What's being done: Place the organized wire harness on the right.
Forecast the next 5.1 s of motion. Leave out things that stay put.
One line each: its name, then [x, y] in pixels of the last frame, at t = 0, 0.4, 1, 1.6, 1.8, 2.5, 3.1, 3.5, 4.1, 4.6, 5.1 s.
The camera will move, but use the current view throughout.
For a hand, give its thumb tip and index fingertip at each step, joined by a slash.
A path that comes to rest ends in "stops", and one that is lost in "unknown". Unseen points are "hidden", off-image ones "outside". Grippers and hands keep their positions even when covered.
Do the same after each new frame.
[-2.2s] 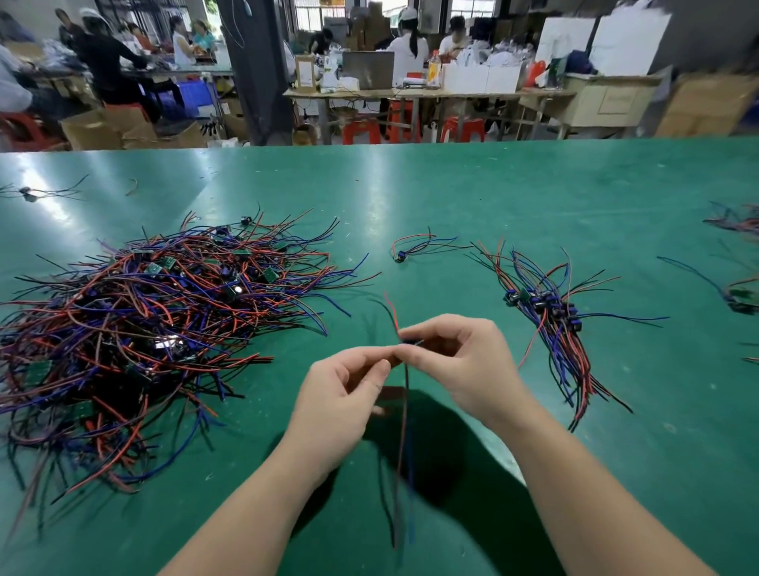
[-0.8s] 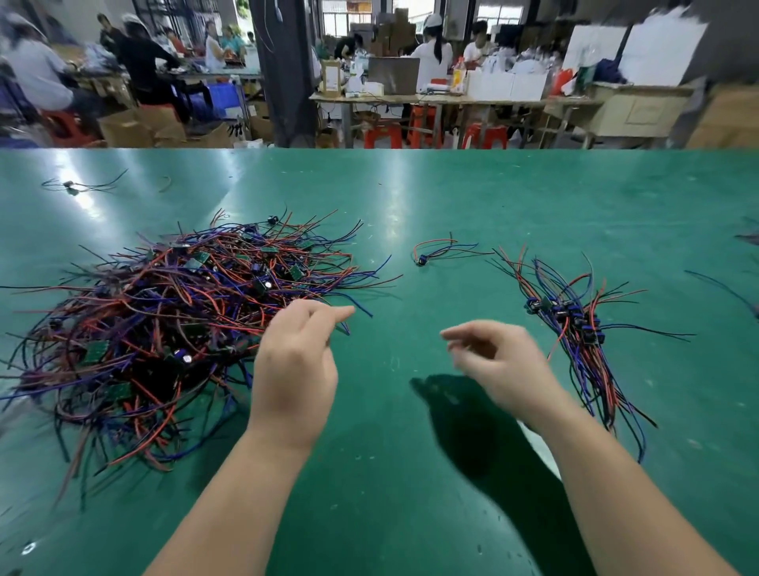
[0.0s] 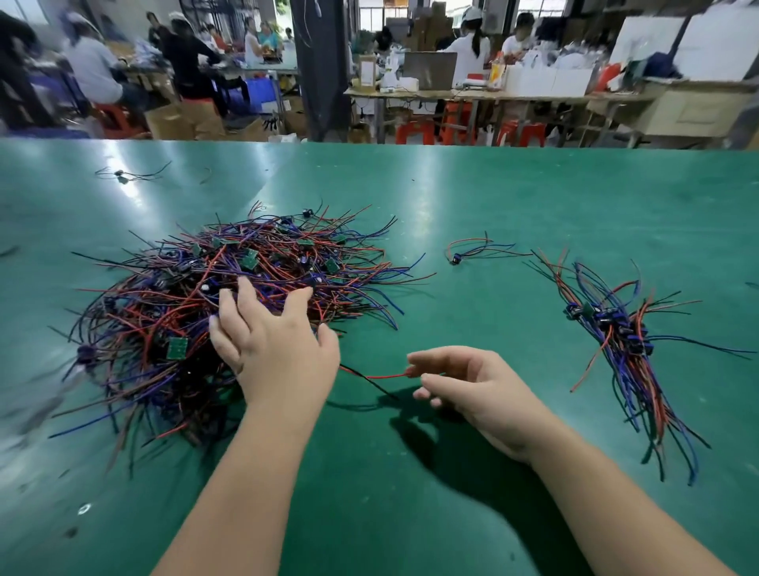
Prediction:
wire harness with small circuit board: hidden hidden hidden [470, 322] [463, 322] [460, 336] [463, 364] [472, 389] [459, 358] [453, 333] [470, 385]
left hand: [319, 325]/[306, 289] [267, 300]/[274, 280] [265, 257]/[259, 241] [423, 392]/[462, 357] [421, 365]/[412, 313] [446, 354]/[460, 311] [469, 379]/[476, 385] [478, 384]/[473, 398] [461, 353]/[470, 359] [448, 344]/[437, 343] [467, 361]/[462, 384]
right hand: [419, 382]/[408, 364] [421, 379]/[410, 362] [421, 379]/[409, 365] [458, 336]/[439, 341] [468, 331]/[444, 342] [470, 347]/[448, 365] [458, 348]/[469, 351] [474, 339]/[476, 347] [560, 308]/[543, 309] [459, 336]/[454, 327] [460, 355]/[458, 365]

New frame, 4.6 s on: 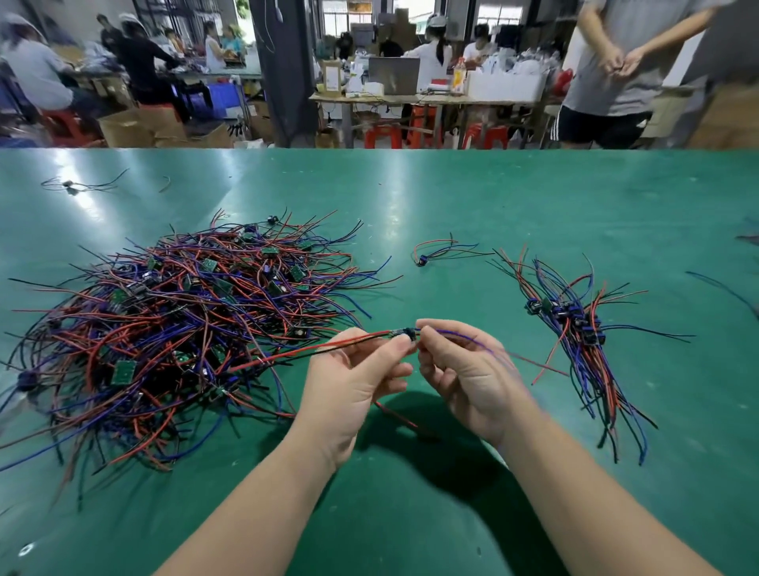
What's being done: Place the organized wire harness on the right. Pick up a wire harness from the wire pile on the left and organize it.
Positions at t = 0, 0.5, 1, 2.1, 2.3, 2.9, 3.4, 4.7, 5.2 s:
wire harness with small circuit board: [409, 335] [428, 385] [415, 382] [544, 315] [549, 308] hidden hidden hidden hidden
wire harness with small circuit board: hidden hidden hidden hidden hidden hidden [336, 335] [390, 352] [409, 372]
loose red wire: hidden hidden [406, 419] [406, 419] [399, 398] [386, 384] [434, 244] stops
left hand: [408, 346]/[399, 346] [427, 361]/[424, 385] [426, 369]/[416, 383] [366, 373]/[369, 347] [373, 374]/[373, 371] [312, 325]/[321, 319] [314, 336]/[323, 328] [412, 362]/[384, 356] [423, 386]/[408, 363]
right hand: [420, 337]/[415, 329] [421, 356]/[420, 366] [505, 306]/[505, 317] [535, 318]/[534, 306] [442, 365]/[441, 349] [435, 372]/[441, 379] [350, 333]/[357, 317] [418, 340]/[400, 346] [402, 364]/[410, 361]

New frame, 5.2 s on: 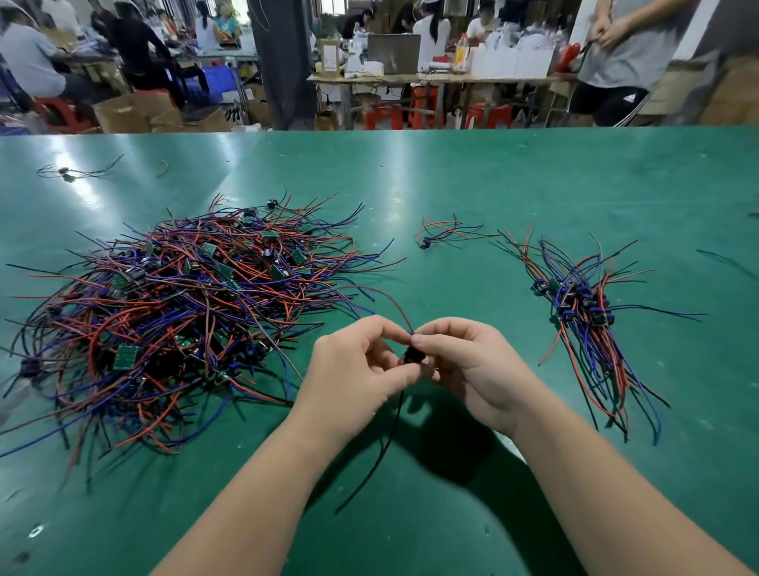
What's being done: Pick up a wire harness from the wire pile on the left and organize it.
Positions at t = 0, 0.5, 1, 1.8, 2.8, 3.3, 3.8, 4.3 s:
wire harness with small circuit board: [414, 353] [416, 353] [412, 360] [405, 352] [390, 304] [397, 314] [445, 330] [444, 383]
left hand: [429, 367]/[413, 344] [428, 365]/[404, 341] [418, 371]/[412, 296] [418, 356]/[410, 356] [386, 303]/[387, 303] [411, 322]/[385, 320] [408, 309]/[423, 322] [467, 391]/[445, 396]
right hand: [407, 345]/[415, 342] [420, 332]/[434, 298] [403, 344]/[412, 309] [419, 328]/[418, 316] [405, 352]/[401, 334] [406, 347]/[399, 313] [447, 311]/[440, 304] [509, 279]/[514, 288]

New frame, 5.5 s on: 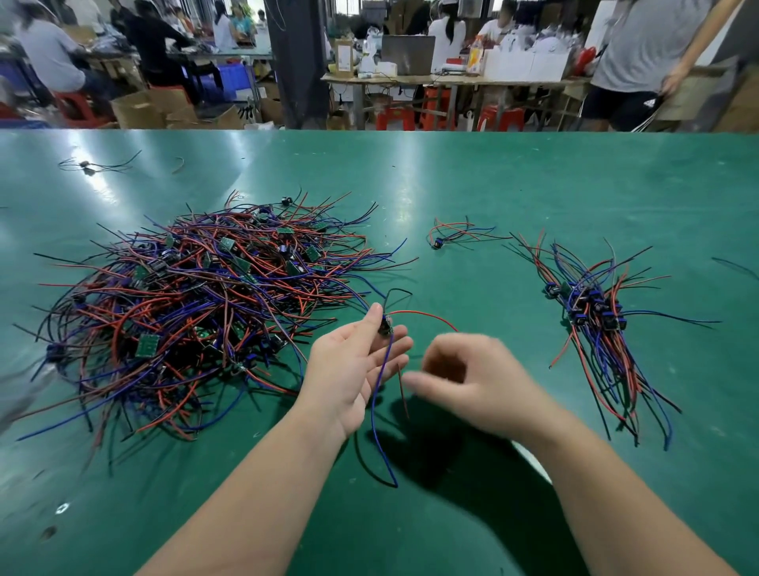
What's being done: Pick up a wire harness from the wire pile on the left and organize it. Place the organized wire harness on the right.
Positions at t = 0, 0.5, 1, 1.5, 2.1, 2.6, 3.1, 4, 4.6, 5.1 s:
wire harness with small circuit board: [384, 325] [419, 326] [470, 211] [454, 226] [437, 240] stops
wire harness with small circuit board: hidden hidden hidden hidden hidden hidden [277, 265] [426, 338] [444, 376] [414, 316]
loose dark red wire: hidden hidden hidden [466, 307] [475, 304] [476, 283] [477, 263] stops
left hand: [381, 306]/[393, 324] [385, 303]/[426, 324] [432, 329]/[424, 298] [458, 381]/[456, 339] [441, 379]/[457, 358] [426, 366]/[446, 353] [401, 363]/[423, 353] [435, 357]/[431, 345] [449, 391]/[447, 388] [416, 324]/[431, 313]
right hand: [398, 380]/[426, 382] [416, 341]/[427, 344] [469, 224]/[471, 216] [403, 251]/[392, 250] [488, 302]/[483, 286] [351, 250]/[356, 251] [293, 250]/[321, 274] [429, 325]/[411, 338] [502, 302]/[511, 309] [443, 334]/[456, 330]

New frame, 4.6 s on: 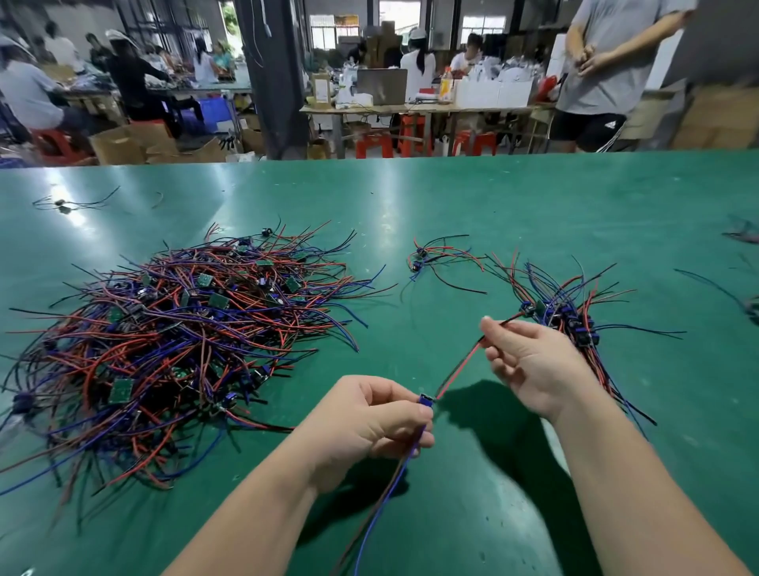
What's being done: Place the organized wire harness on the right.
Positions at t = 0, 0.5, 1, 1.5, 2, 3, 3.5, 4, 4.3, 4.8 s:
wire harness with small circuit board: [425, 404] [389, 346] [399, 355] [448, 399] [444, 409] [415, 349] [477, 327] [566, 346] [557, 350] [591, 336]
left hand: [429, 419]/[427, 417] [392, 354]/[407, 342] [429, 373]/[406, 358] [408, 351]/[436, 377] [453, 420]/[445, 428] [401, 360]/[434, 352] [433, 395]/[436, 349] [405, 383]/[418, 345] [370, 386]/[379, 337] [350, 391]/[319, 376]
right hand: [477, 326]/[486, 332] [423, 360]/[435, 355] [418, 353]/[409, 339] [432, 371]/[430, 382] [487, 314]/[487, 325] [401, 365]/[406, 356] [494, 326]/[495, 321] [608, 352]/[587, 339] [553, 356]/[558, 342] [578, 343]/[584, 341]

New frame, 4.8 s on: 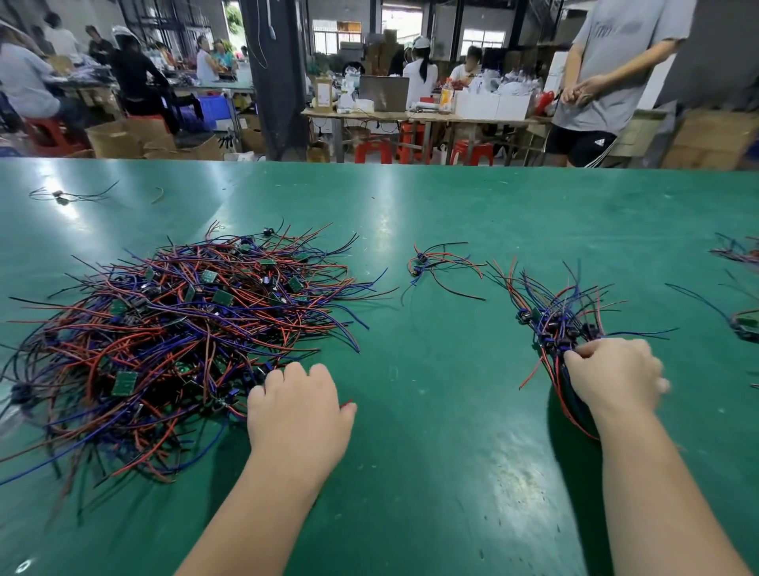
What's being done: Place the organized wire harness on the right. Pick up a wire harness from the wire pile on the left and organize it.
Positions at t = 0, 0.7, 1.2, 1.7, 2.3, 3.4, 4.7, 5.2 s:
wire harness with small circuit board: hidden [396, 379] [430, 387] [440, 423] [426, 393] [400, 350] [431, 417] [404, 396]
left hand: [351, 392]/[321, 376] [422, 367]/[413, 316] [429, 386]/[443, 399] [454, 425]/[444, 433] [441, 402]/[430, 407] [391, 349]/[400, 342] [453, 431]/[444, 431] [421, 383]/[411, 387]
right hand: [573, 351]/[579, 350] [420, 360]/[418, 359] [443, 343]/[434, 342] [513, 315]/[520, 318] [442, 365]/[441, 362] [404, 393]/[416, 372] [465, 340]/[471, 346] [479, 322]/[487, 326]

